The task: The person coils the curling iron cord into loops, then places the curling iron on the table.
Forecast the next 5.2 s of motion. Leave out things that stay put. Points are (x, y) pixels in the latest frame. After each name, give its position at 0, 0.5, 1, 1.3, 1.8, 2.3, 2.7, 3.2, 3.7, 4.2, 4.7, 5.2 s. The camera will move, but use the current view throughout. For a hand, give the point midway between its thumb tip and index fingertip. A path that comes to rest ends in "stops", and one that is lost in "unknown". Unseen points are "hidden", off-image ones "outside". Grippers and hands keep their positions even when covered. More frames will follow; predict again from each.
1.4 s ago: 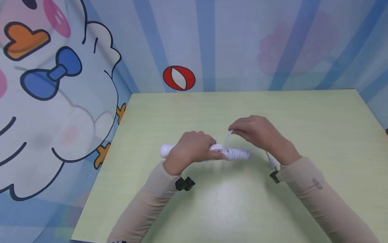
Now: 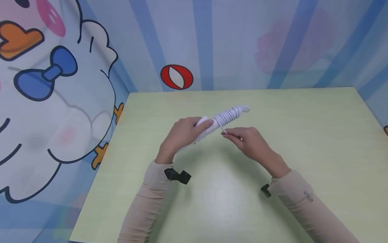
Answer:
white curling iron with cord: (206, 129) (212, 137) (214, 149) (215, 155) (208, 157) (205, 144) (204, 130) (209, 130) (216, 138) (219, 148) (222, 159) (224, 162)
left hand: (208, 125) (212, 134) (213, 148) (215, 154) (217, 156) (212, 141) (207, 127) (210, 125) (216, 133) (215, 147) (220, 158) (224, 163)
right hand: (221, 134) (224, 136) (224, 138) (224, 136) (227, 135) (225, 135) (223, 136) (223, 137) (226, 137) (227, 138) (231, 143) (234, 148)

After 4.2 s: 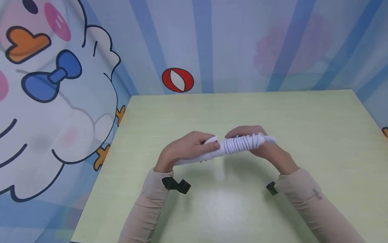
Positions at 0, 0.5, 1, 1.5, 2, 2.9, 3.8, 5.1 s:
white curling iron with cord: (219, 148) (222, 159) (224, 163) stops
left hand: (215, 148) (220, 159) (224, 164) stops
right hand: (227, 139) (231, 144) (234, 149) stops

